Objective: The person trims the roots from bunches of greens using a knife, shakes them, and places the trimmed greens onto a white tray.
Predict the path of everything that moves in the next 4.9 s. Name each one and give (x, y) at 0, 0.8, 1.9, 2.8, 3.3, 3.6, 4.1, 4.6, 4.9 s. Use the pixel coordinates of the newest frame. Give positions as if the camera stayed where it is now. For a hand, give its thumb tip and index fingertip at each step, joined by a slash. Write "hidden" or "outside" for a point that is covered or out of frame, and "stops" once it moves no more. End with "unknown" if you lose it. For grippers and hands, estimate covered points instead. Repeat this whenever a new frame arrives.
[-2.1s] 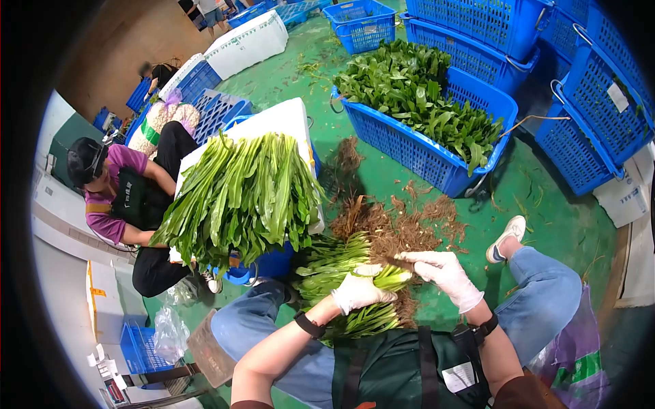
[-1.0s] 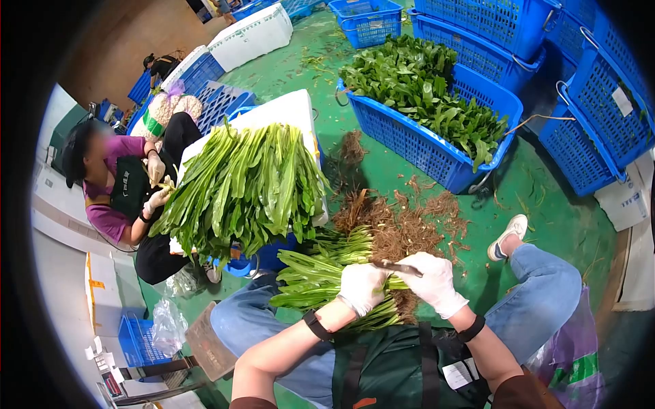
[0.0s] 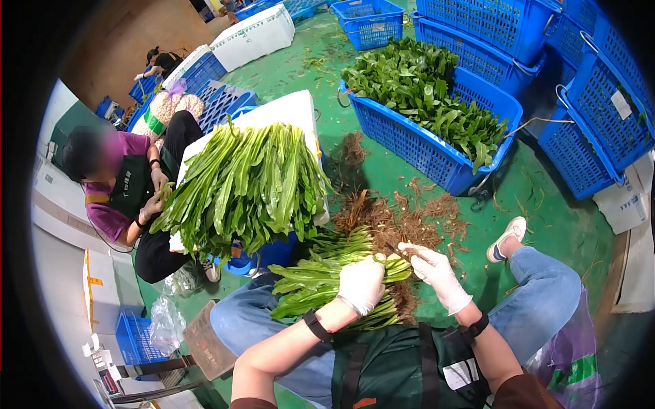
small knife: (401, 254) (442, 216) hidden hidden (417, 249) (434, 227) (425, 241) hidden hidden
bunch of long leafy greens: (338, 280) (141, 183) hidden hidden hidden hidden hidden hidden hidden
bunch of long leafy greens: hidden hidden hidden (322, 263) (367, 285) (371, 287) (374, 283) (371, 279) (385, 276)
left hand: (376, 276)/(377, 267) (168, 146)/(160, 137) (357, 268)/(361, 240) (343, 262)/(344, 255) (387, 269)/(391, 260) (385, 267)/(391, 261) (398, 273)/(401, 258) (398, 259)/(403, 259) (417, 258)/(420, 262)
right hand: (414, 257)/(404, 246) (450, 225)/(445, 225) (437, 228)/(434, 222) (408, 247)/(416, 233) (397, 257)/(401, 252) (414, 251)/(418, 247) (410, 240)/(409, 234) (423, 256)/(424, 251) (433, 256)/(435, 252)

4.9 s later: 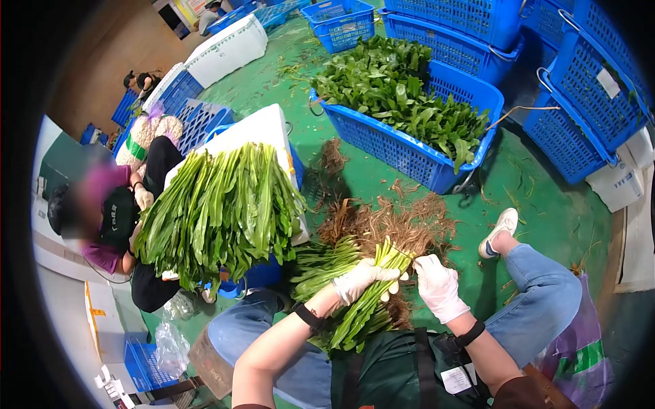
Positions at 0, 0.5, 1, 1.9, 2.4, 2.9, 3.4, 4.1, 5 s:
small knife: hidden hidden (443, 256) (401, 240) (403, 237) (407, 233) (410, 229) (409, 248) (411, 235)
bunch of long leafy greens: (368, 292) (362, 286) (338, 285) (199, 204) (197, 204) hidden hidden hidden hidden
bunch of long leafy greens: hidden hidden hidden hidden hidden (324, 272) (345, 287) (361, 306) (362, 308)
left hand: (398, 273)/(403, 275) (396, 270)/(396, 266) (382, 267)/(371, 273) (233, 179)/(201, 161) (319, 249)/(336, 234) (344, 277)/(342, 261) (386, 281)/(386, 266) (391, 277)/(396, 273) (392, 276)/(400, 279)
right hand: (416, 269)/(418, 264) (428, 261)/(428, 258) (440, 272)/(442, 272) (410, 250)/(412, 250) (409, 248)/(411, 245) (401, 252)/(403, 251) (395, 246)/(397, 235) (390, 256)/(389, 252) (399, 258)/(399, 249)

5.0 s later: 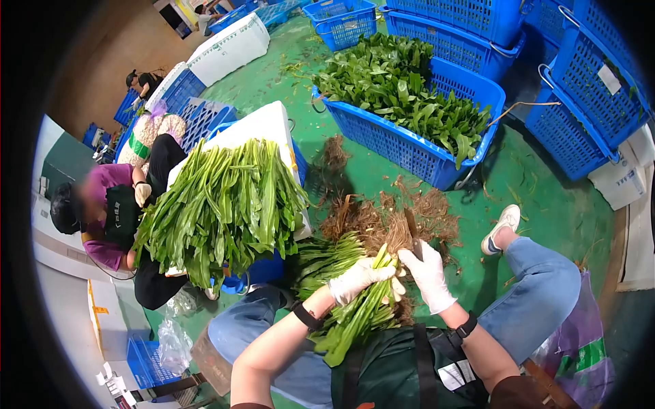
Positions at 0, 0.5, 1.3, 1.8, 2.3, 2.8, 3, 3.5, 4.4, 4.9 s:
small knife: (412, 229) (412, 238) (427, 278) (419, 246) (413, 220) (407, 221) (410, 218) (412, 233) (418, 223) (425, 236)
bunch of long leafy greens: (363, 303) (363, 305) (359, 293) (348, 288) (100, 196) (157, 184) (157, 184) hidden hidden hidden
bunch of long leafy greens: hidden hidden hidden hidden hidden hidden hidden (334, 258) (340, 275) (365, 287)
left hand: (393, 269)/(401, 273) (395, 274)/(401, 275) (403, 266)/(405, 259) (396, 273)/(398, 257) (170, 140)/(159, 140) (189, 147)/(165, 138) (278, 197)/(291, 171) (345, 255)/(348, 241) (364, 251)/(365, 238) (382, 268)/(387, 253)
right hand: (400, 252)/(401, 244) (397, 256)/(399, 251) (436, 279)/(437, 280) (429, 246)/(424, 243) (422, 233)/(416, 238) (414, 235)/(408, 236) (416, 234)/(410, 233) (409, 237)/(405, 238) (408, 246)/(410, 235) (406, 239)/(410, 240)

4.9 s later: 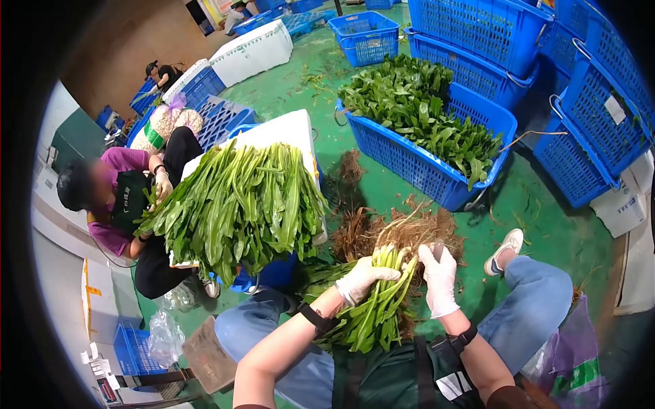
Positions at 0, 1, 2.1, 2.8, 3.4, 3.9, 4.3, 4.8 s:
small knife: (438, 248) hidden (429, 285) (444, 236) (427, 275) (417, 271) (421, 264) (427, 255)
bunch of long leafy greens: (379, 292) (388, 298) (368, 288) (362, 292) (337, 288) (348, 289) (365, 292) (378, 303)
left hand: (397, 275)/(402, 262) (407, 270)/(410, 270) (404, 278)/(406, 264) (401, 302)/(404, 287) (375, 277)/(375, 274) (391, 282)/(389, 273) (395, 277)/(396, 263) (403, 298)/(402, 283)
right hand: (421, 250)/(424, 252) (426, 267)/(427, 264) (439, 281)/(437, 283) (431, 252)/(435, 244) (428, 281)/(428, 269) (420, 276)/(422, 273) (434, 265)/(433, 262) (416, 268)/(415, 265)

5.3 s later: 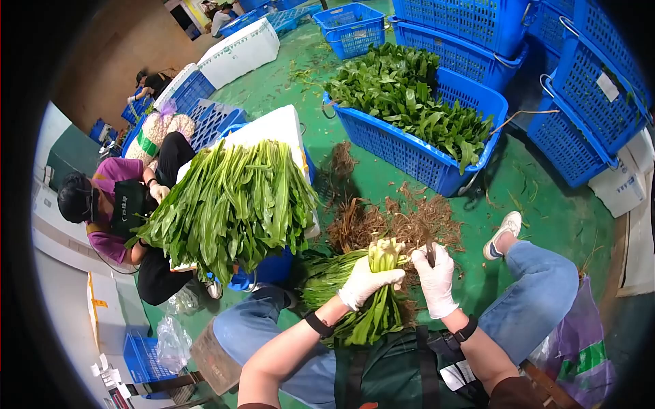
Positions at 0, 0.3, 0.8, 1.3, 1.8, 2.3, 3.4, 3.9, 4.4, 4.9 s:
small knife: (430, 251) (435, 227) (401, 250) (414, 242) (423, 235) (431, 229) (430, 223) (427, 228) (422, 230) (414, 236)
bunch of long leafy greens: (377, 292) (373, 294) (369, 293) (371, 296) (378, 305) (192, 259) (183, 201) (183, 201) (183, 201) hidden
bunch of long leafy greens: hidden hidden hidden hidden hidden hidden hidden hidden (334, 255) (348, 283)
left hand: (402, 273)/(403, 254) (393, 267)/(393, 258) (391, 267)/(391, 259) (388, 263)/(392, 260) (395, 267)/(400, 270) (182, 208)/(184, 186) (319, 201)/(325, 166) (359, 271)/(356, 249) (349, 254)/(343, 239) (367, 263)/(374, 253)
right hand: (417, 252)/(419, 256) (429, 241)/(422, 237) (414, 258)/(405, 243) (415, 260)/(412, 238) (408, 267)/(407, 249) (439, 235)/(430, 239) (436, 229)/(423, 233) (433, 231)/(420, 238) (428, 234)/(417, 240) (424, 244)/(407, 243)

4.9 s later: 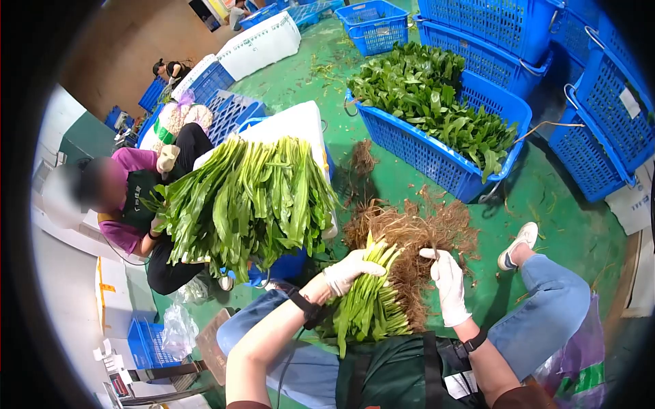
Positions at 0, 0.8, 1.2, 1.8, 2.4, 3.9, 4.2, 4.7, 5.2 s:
small knife: (434, 245) (435, 258) (435, 264) (423, 266) (409, 269) (451, 260) (428, 272) (441, 266) (406, 280)
bunch of long leafy greens: (363, 288) (376, 307) (373, 300) (393, 314) (381, 312) (382, 298) (384, 301) (384, 305) (381, 307)
left hand: (385, 270)/(392, 260) (389, 271)/(401, 272) (372, 261)/(389, 261) (389, 270)/(403, 274) (406, 280)/(410, 276) (412, 299)/(416, 277) (412, 307)/(415, 280) (413, 311)/(415, 293) (406, 303)/(412, 287)
right hand: (443, 254)/(426, 252) (429, 271)/(423, 275) (439, 264)/(431, 270) (422, 263)/(416, 265) (423, 275)/(432, 271) (444, 269)/(451, 270) (423, 278)/(425, 273) (430, 269)/(429, 267) (420, 286)/(423, 256)

